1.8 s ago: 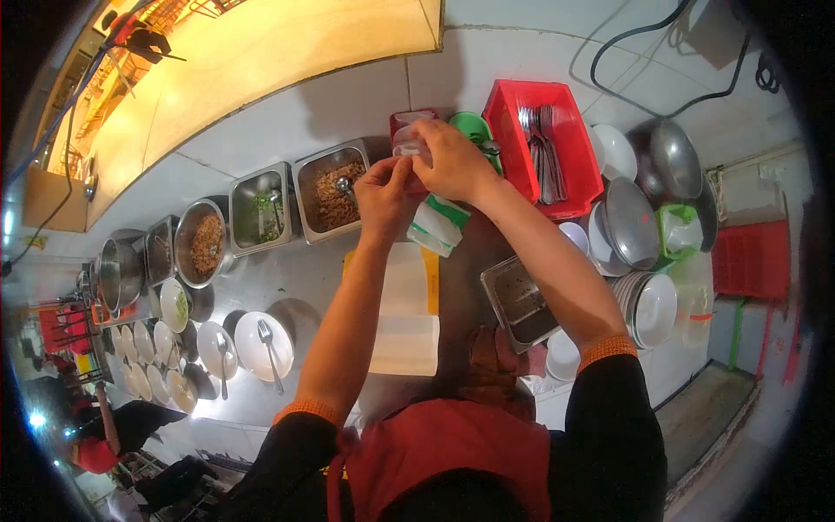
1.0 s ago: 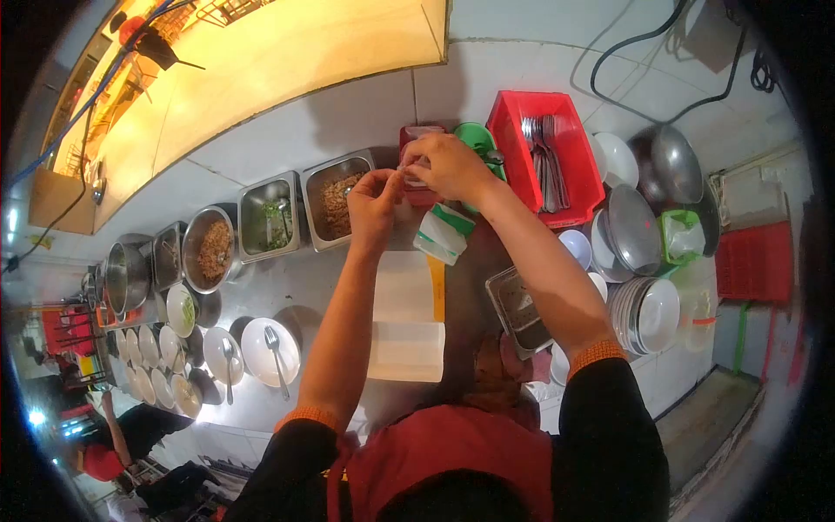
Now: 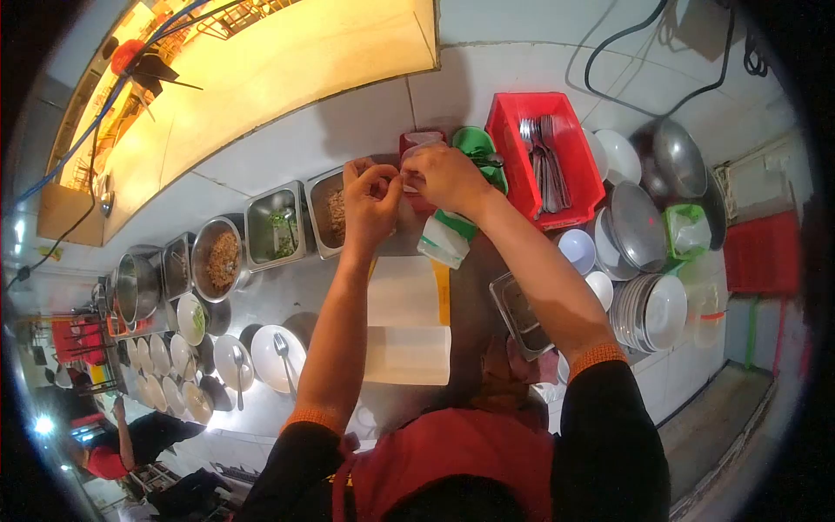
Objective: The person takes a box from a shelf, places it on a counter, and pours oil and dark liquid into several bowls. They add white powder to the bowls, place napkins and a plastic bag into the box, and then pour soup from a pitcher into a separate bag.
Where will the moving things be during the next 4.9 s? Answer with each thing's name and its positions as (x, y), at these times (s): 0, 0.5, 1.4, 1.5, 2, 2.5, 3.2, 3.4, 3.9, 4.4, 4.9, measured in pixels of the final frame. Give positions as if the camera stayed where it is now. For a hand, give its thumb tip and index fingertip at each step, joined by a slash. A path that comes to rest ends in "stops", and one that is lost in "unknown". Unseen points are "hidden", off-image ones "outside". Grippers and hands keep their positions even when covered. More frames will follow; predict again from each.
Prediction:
translucent plastic liner sheet: (406, 184) (408, 177) (406, 180) (405, 181) (406, 181) (412, 181) (406, 198) (403, 208) (419, 210) (414, 174) (418, 176)
left hand: (398, 175)/(395, 170) (406, 181)/(402, 171) (396, 182)/(389, 177) (395, 179)/(389, 175) (400, 183)/(395, 178) (403, 189)/(401, 189) (394, 202)/(393, 210) (387, 211)/(388, 221) (397, 202)/(404, 208) (414, 187)/(408, 172) (414, 187)/(407, 186)
right hand: (410, 174)/(411, 171) (414, 181)/(416, 176) (407, 176)/(415, 174) (405, 177)/(415, 175) (409, 174)/(411, 174) (409, 188)/(414, 186) (406, 176)/(407, 176) (401, 171)/(404, 171) (419, 239)/(420, 194) (434, 184)/(439, 186) (442, 169)/(447, 177)

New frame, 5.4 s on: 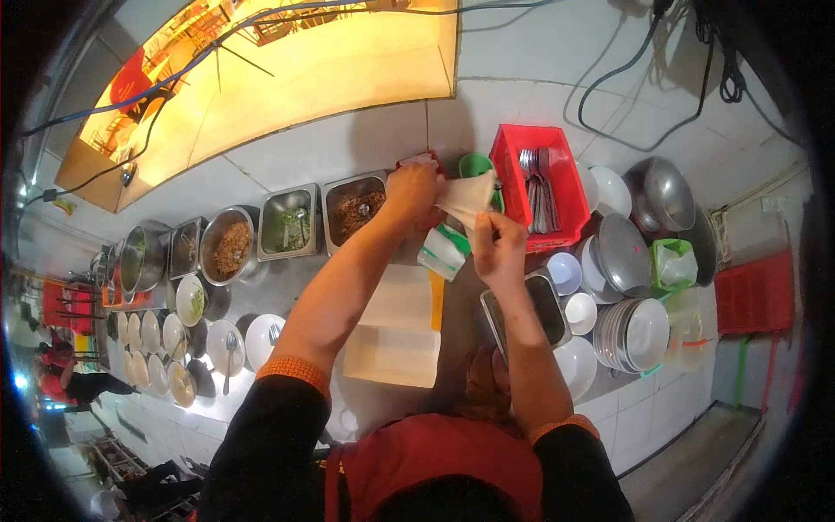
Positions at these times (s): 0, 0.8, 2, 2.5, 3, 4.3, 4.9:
translucent plastic liner sheet: (466, 197) (429, 387) (424, 405) (409, 415) (408, 438) (430, 242) (430, 216)
left hand: (434, 181)/(425, 179) (460, 251)/(484, 247) (355, 305)/(378, 328) (358, 353)/(372, 357) (368, 403)/(392, 390) (396, 260)/(402, 248) (415, 192)/(416, 175)
right hand: (481, 209)/(487, 235) (402, 366)/(441, 317) (435, 359)/(450, 355) (397, 352)/(414, 354) (410, 404)/(434, 360) (443, 215)/(443, 210) (437, 195)/(439, 183)

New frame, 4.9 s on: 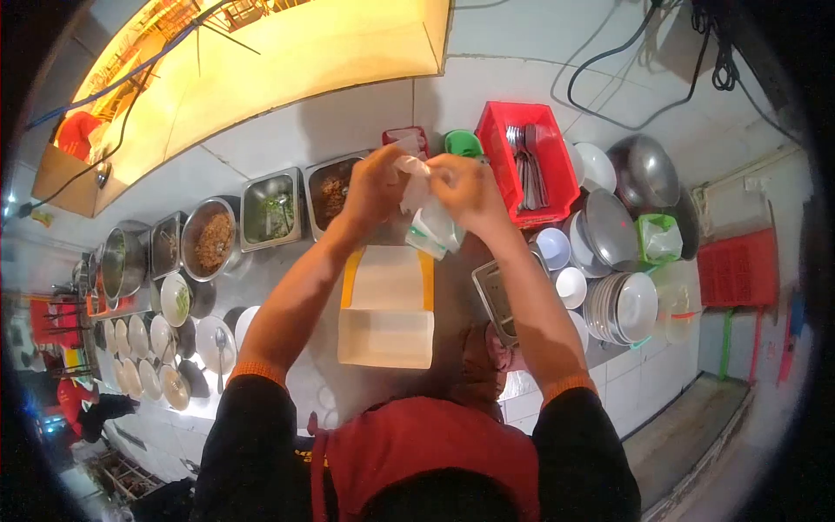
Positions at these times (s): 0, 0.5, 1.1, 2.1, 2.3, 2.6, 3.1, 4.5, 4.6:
translucent plastic liner sheet: (421, 196) (415, 184) (438, 351) (366, 499) (360, 473) (374, 432) (387, 362) (372, 338) (374, 341)
left hand: (405, 171)/(406, 154) (419, 193)/(417, 183) (439, 326)/(429, 287) (278, 418)/(309, 421) (279, 398)/(292, 405) (309, 367)/(326, 377) (348, 317)/(341, 325) (335, 312)/(331, 303) (338, 309)/(330, 297)
right hand: (429, 174)/(430, 162) (428, 180)/(427, 175) (429, 307)/(452, 237) (420, 435)/(421, 416) (451, 384)/(450, 390) (427, 366)/(443, 374) (432, 326)/(443, 325) (431, 390)/(429, 381) (471, 409)/(467, 403)

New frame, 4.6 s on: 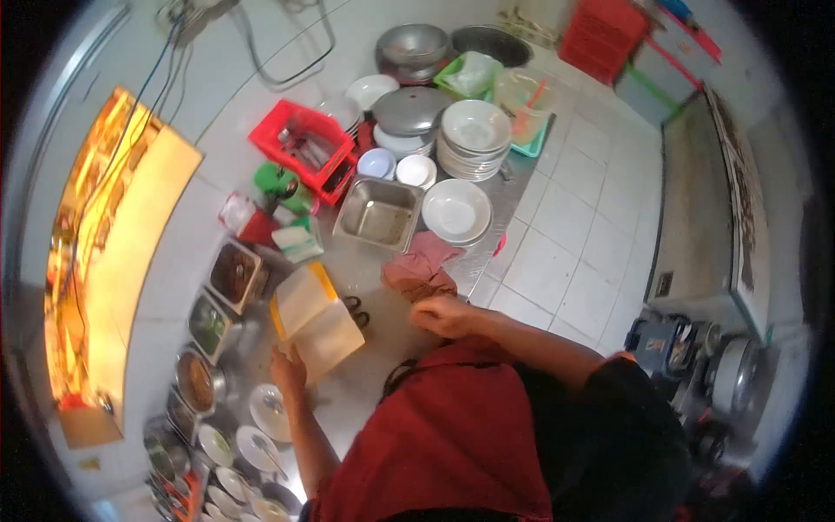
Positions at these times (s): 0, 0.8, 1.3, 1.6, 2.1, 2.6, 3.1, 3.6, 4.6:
translucent plastic liner sheet: (326, 341) (446, 191) hidden hidden hidden hidden hidden hidden hidden
stack of whitish plastic bags: (476, 73) (476, 73) (476, 73) (476, 73) (473, 70) (472, 70) (470, 74) (470, 73) (516, 23)
small clear plastic bag: hidden hidden hidden hidden hidden hidden hidden (464, 76) (499, 12)
left hand: (290, 343)/(280, 342) (475, 162)/(463, 155) (504, 85)/(498, 84) (472, 65)/(462, 64) (464, 78)/(457, 73) (455, 83)/(452, 87) (462, 80)/(458, 82) (467, 76)/(458, 77) (493, 7)/(492, 9)
right hand: (414, 317)/(413, 317) (574, 116)/(573, 129) (592, 63)/(590, 73) (543, 41)/(543, 48) (482, 54)/(477, 52) (485, 47)/(483, 46) (483, 56)/(474, 51) (482, 63)/(470, 52) (505, 14)/(488, 1)

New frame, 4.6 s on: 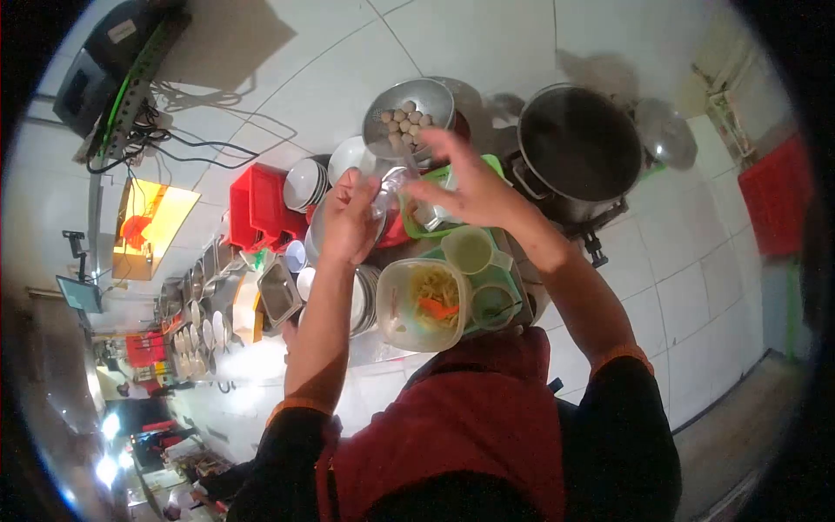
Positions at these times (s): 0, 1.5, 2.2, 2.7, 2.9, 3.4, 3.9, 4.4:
stack of whitish plastic bags: (444, 206) (467, 195) (443, 206) stops
small clear plastic bag: (395, 183) (440, 143) (335, 218) (340, 335) (350, 342) (394, 312) (394, 318) (430, 293)
left hand: (375, 176)/(367, 183) (422, 206)/(419, 196) (292, 218)/(298, 222) (323, 308)/(328, 318) (343, 317)/(339, 328) (379, 286)/(386, 288) (383, 278)/(375, 289) (414, 288)/(418, 293)
right hand: (414, 187)/(424, 131) (482, 127)/(483, 139) (349, 189)/(371, 197) (329, 332)/(345, 324) (344, 345)/(364, 346) (407, 314)/(406, 313) (396, 322)/(423, 308) (435, 306)/(453, 305)

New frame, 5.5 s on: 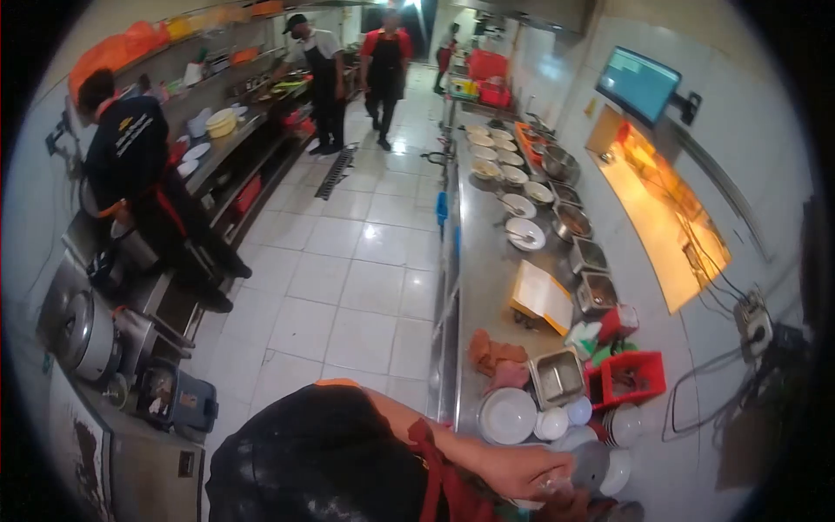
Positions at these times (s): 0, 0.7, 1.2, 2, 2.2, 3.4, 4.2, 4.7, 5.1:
small clear plastic bag: (555, 483) hidden hidden outside outside outside outside outside outside
left hand: (555, 487)/(561, 474) (206, 441)/(178, 353) (539, 518)/(554, 507) outside outside outside outside outside outside
right hand: (566, 486)/(563, 504) (503, 439)/(513, 431) (554, 517)/outside outside outside outside outside outside outside

